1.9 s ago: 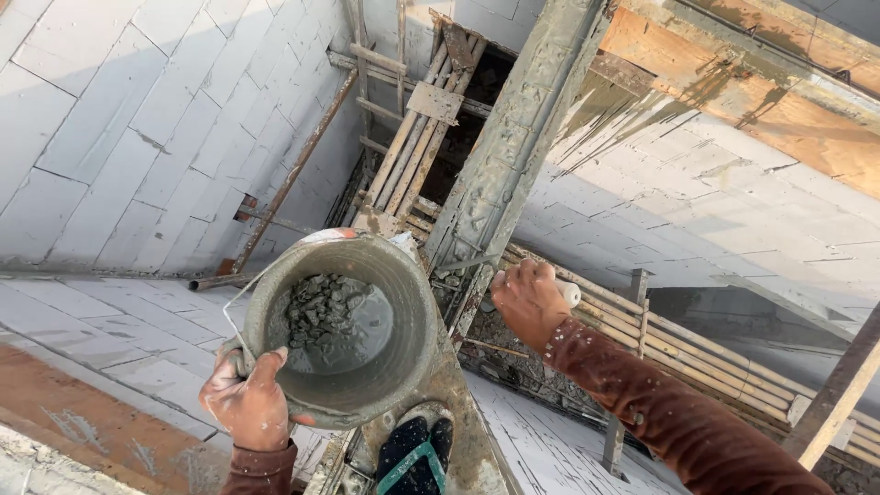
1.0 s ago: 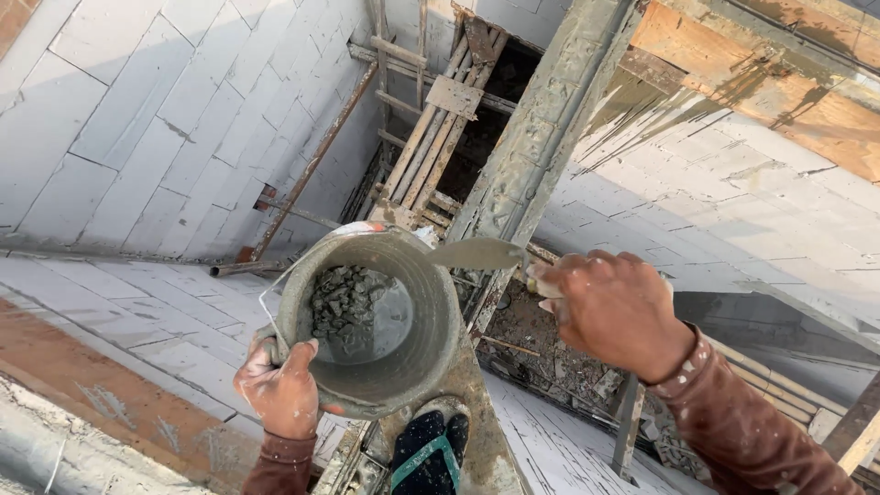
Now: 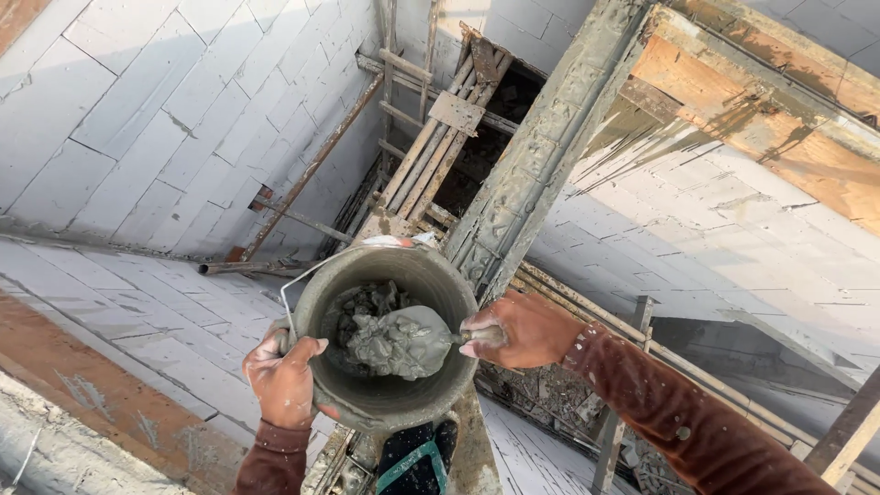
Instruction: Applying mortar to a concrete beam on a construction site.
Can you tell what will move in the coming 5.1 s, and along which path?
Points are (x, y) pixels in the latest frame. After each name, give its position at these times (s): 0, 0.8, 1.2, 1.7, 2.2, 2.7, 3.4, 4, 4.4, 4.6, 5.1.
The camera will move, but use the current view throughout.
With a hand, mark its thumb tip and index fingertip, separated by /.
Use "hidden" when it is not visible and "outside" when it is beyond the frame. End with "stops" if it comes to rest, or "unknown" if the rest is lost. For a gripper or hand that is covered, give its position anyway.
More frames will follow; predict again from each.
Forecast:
mortar-coated orange bucket: (385, 333) (358, 330) (349, 332) (331, 338) (331, 338) (331, 342) (346, 329) (349, 348) (408, 348) (422, 347) (427, 353)
trowel with pale handle: (443, 341) (536, 263) (524, 229) (516, 267) (506, 260) (524, 255) (531, 255) (531, 331) (506, 321) (487, 313) (445, 376)
left hand: (316, 340)/(315, 339) (289, 344)/(284, 339) (270, 349)/(267, 339) (248, 359)/(245, 347) (247, 359)/(244, 349) (248, 361)/(245, 353) (261, 356)/(261, 346) (272, 350)/(263, 340) (355, 356)/(356, 357) (388, 353)/(382, 360) (390, 356)/(378, 367)
right hand: (474, 352)/(471, 328) (561, 266)/(567, 269) (554, 254)/(547, 232) (539, 284)/(529, 264) (537, 290)/(521, 263) (551, 288)/(540, 268) (550, 296)/(558, 288) (559, 361)/(553, 333) (538, 353)/(534, 326) (489, 329)/(500, 312) (464, 381)/(464, 374)

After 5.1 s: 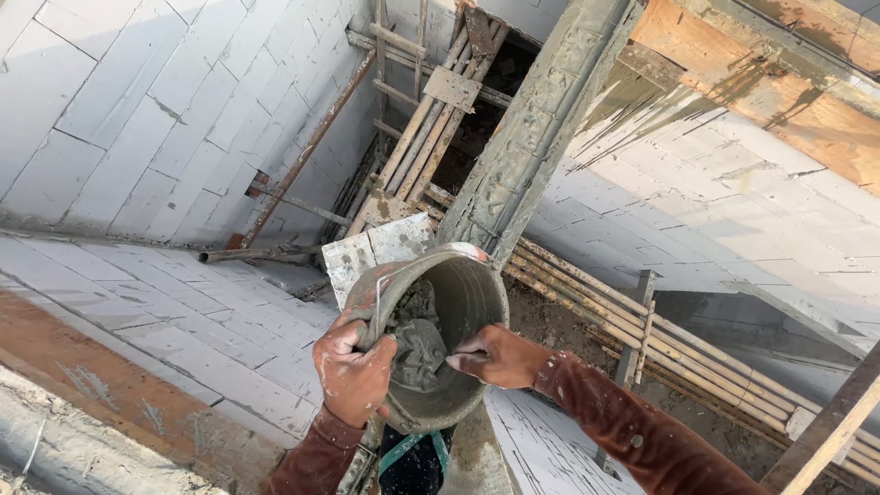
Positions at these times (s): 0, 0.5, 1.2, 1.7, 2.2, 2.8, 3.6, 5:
mortar-coated orange bucket: (424, 334) (357, 322) (349, 337) (354, 338) (345, 336) (336, 330) stops
trowel with pale handle: (443, 357) (517, 298) (502, 263) (490, 273) (494, 286) (472, 277) (467, 287) (462, 308)
left hand: (386, 338)/(375, 349) (296, 338)/(298, 338) (285, 345)/(285, 336) (293, 341)/(289, 329) (278, 342)/(275, 336) (263, 349)/(259, 342) (266, 352)/(261, 352) (268, 346)/(265, 340)
right hand: (461, 362)/(461, 355) (543, 297)/(552, 308) (536, 308)/(519, 274) (506, 314)/(507, 284) (497, 315)/(503, 304) (476, 306)/(472, 317) (481, 317)/(480, 323) (475, 337)/(478, 346)

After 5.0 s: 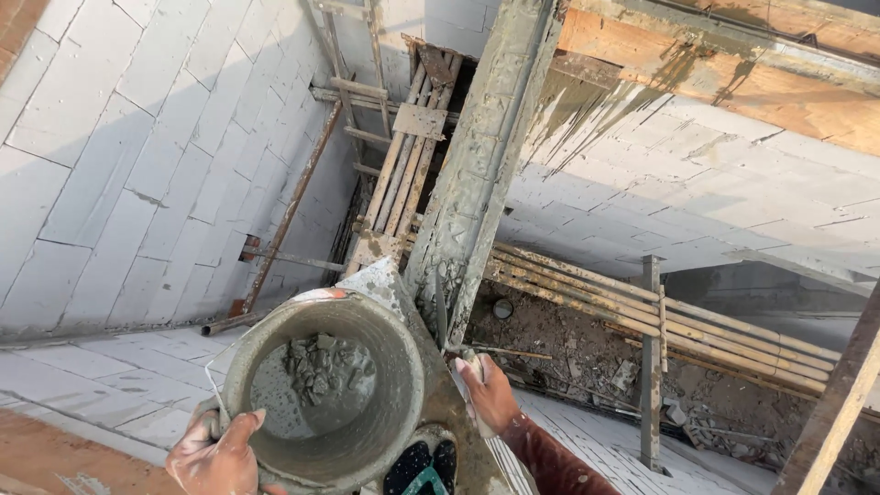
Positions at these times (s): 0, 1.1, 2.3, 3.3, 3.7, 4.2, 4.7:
mortar-coated orange bucket: (322, 389) (317, 391) (387, 372) (323, 377) (335, 375) (334, 378) (398, 192)
trowel with pale handle: (445, 338) (464, 355) (482, 330) (446, 320) (476, 270) (476, 265) (594, 351)
left hand: (254, 416)/(251, 411) (253, 433)/(245, 415) (348, 384)/(347, 394) (254, 402)/(253, 395) (262, 417)/(258, 405) (265, 409)/(263, 400) (416, 208)/(405, 214)
right hand: (462, 365)/(469, 372) (489, 363)/(499, 375) (473, 347)/(472, 323) (477, 350)/(483, 321) (487, 287)/(484, 289) (489, 289)/(489, 293) (604, 379)/(604, 377)

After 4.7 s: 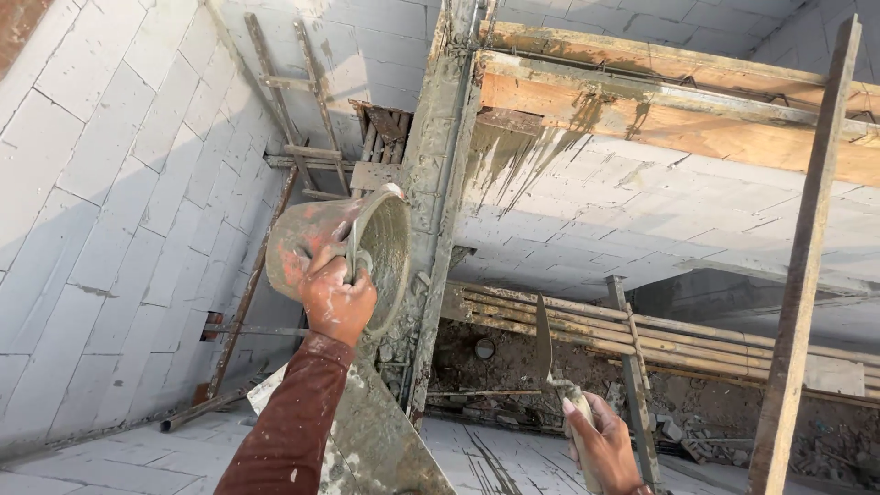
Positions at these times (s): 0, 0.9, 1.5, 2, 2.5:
mortar-coated orange bucket: (341, 258) (382, 189) (391, 202) (608, 397) hidden
trowel with pale handle: (554, 377) (611, 422) (660, 417) (778, 403) (465, 346)
left hand: (361, 270)/(351, 278) (414, 230)/(415, 243) (418, 245)/(417, 253) (575, 429)/(554, 406) (350, 423)/(312, 421)
right hand: (567, 403)/(568, 400) (626, 444)/(632, 442) (664, 448)/(660, 441) (763, 439)/(758, 434) (486, 374)/(495, 355)

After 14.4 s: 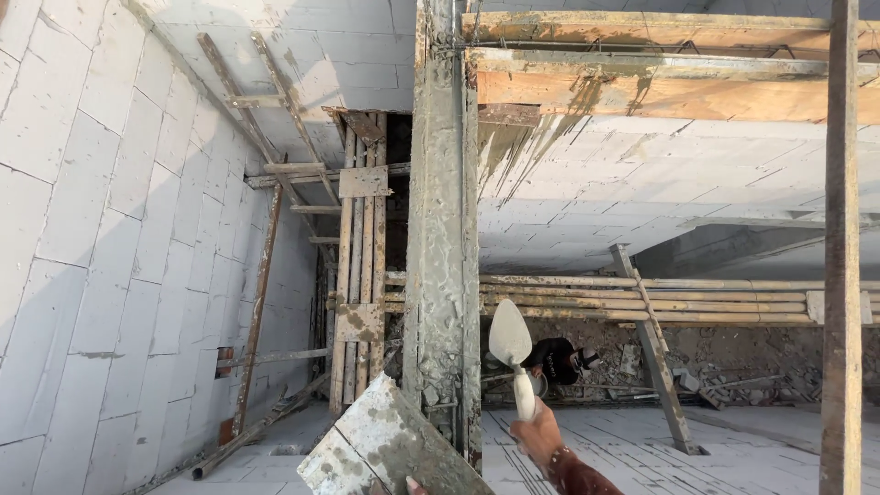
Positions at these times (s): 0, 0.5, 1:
trowel with pale handle: (514, 357) (482, 317) (481, 320)
right hand: (514, 435)/(520, 407) (506, 365)/(522, 344) (499, 386)/(514, 362)

